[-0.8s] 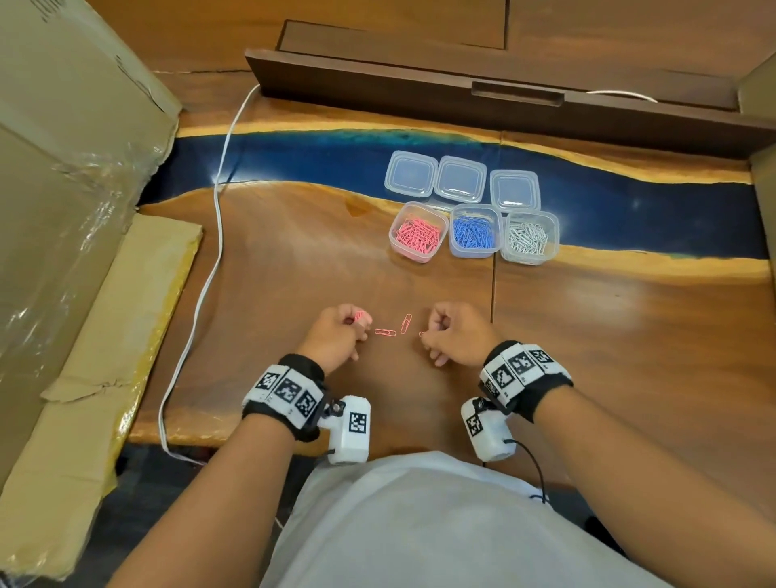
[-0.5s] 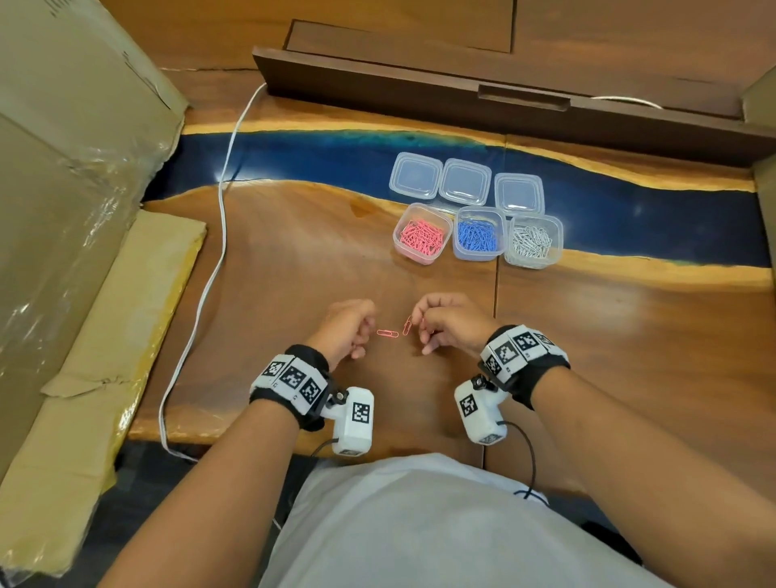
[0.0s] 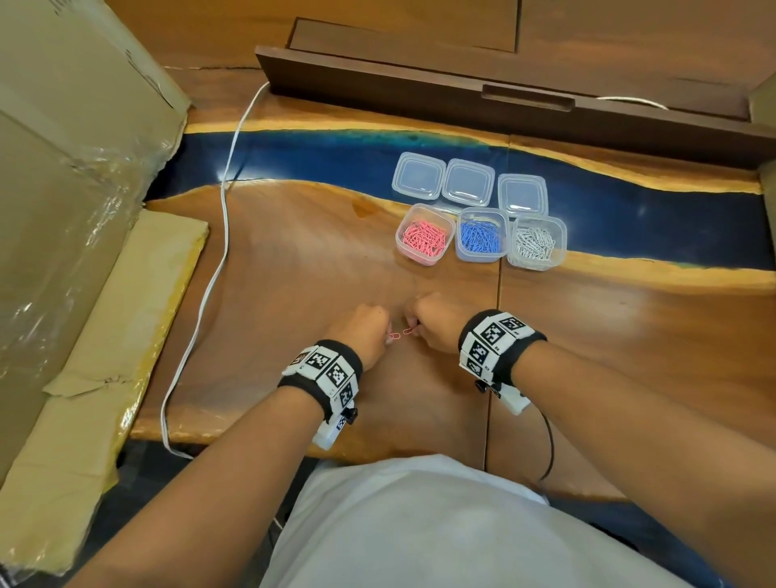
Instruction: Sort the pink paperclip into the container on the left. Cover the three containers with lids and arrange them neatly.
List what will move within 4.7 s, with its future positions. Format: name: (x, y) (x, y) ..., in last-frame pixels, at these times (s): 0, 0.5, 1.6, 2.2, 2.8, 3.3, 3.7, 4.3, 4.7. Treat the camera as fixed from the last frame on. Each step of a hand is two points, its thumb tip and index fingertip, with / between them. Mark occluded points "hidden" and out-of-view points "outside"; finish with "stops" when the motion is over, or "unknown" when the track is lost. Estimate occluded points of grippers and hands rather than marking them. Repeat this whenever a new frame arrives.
clear container of pink paperclips: (424, 236) (424, 236) (429, 234) (404, 287) (408, 313) (413, 311) (408, 311) (396, 296) (392, 278)
clear square plastic lid: (420, 176) (420, 176) (420, 176) (411, 175) (408, 276) (414, 305) (408, 306) (396, 291) (392, 275)
left hand: (388, 335)/(388, 337) (386, 338)/(381, 336) (416, 242)/(425, 196) (401, 318)/(399, 253) (412, 340)/(401, 278) (411, 339)/(401, 283) (386, 297)/(392, 299) (379, 295)/(374, 255) (390, 252)/(377, 225)
right hand: (419, 332)/(417, 335) (413, 317)/(425, 325) (468, 184)/(459, 189) (416, 207)/(420, 159) (396, 307)/(407, 246) (408, 338)/(429, 275) (404, 342)/(427, 272) (378, 328)/(408, 253) (478, 185)/(488, 166)

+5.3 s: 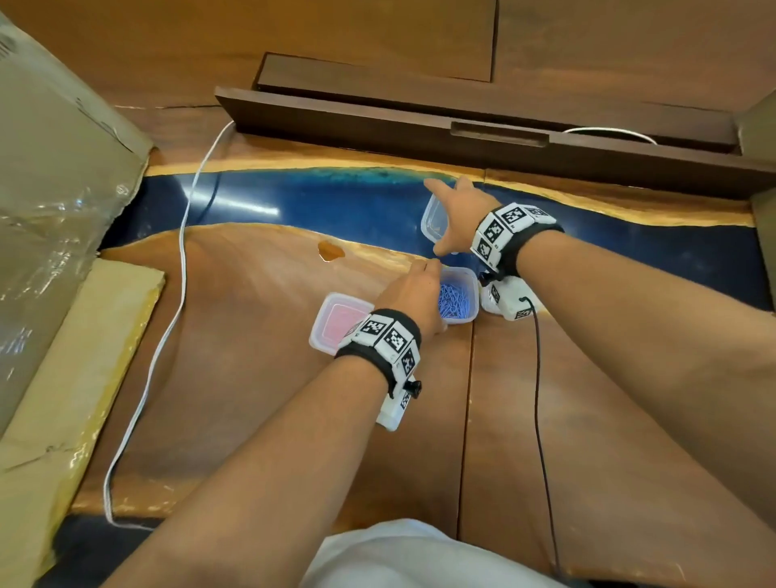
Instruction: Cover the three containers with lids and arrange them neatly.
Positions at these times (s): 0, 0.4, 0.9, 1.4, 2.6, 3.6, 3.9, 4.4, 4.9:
clear container of blue paperclips: (453, 296) (428, 357) (421, 373) (415, 372) hidden (399, 354) stops
clear container of white paperclips: (509, 290) (509, 290) (509, 290) (509, 290) (509, 290) (494, 372) (487, 394) (476, 396) (461, 388)
clear square plastic lid: (438, 218) (447, 332) (420, 372) (415, 371) hidden (399, 352) stops
clear square plastic lid: (499, 233) (499, 233) (499, 233) (499, 233) (498, 235) (502, 290) (481, 372) (472, 379) (458, 373)
left hand: (446, 326)/(438, 271) (423, 391)/(427, 323) (413, 406)/(412, 343) (399, 371)/(402, 329) (432, 335)/(438, 324) (474, 400)/(483, 335) (489, 411)/(493, 375) (467, 408)/(459, 349) (456, 414)/(457, 354)
right hand: (434, 255)/(431, 185) (434, 363)/(451, 296) (425, 406)/(426, 328) (402, 400)/(424, 322) (507, 254)/(500, 249) (523, 304)/(515, 304) (497, 435)/(502, 407) (484, 423)/(473, 347) (446, 414)/(466, 350)

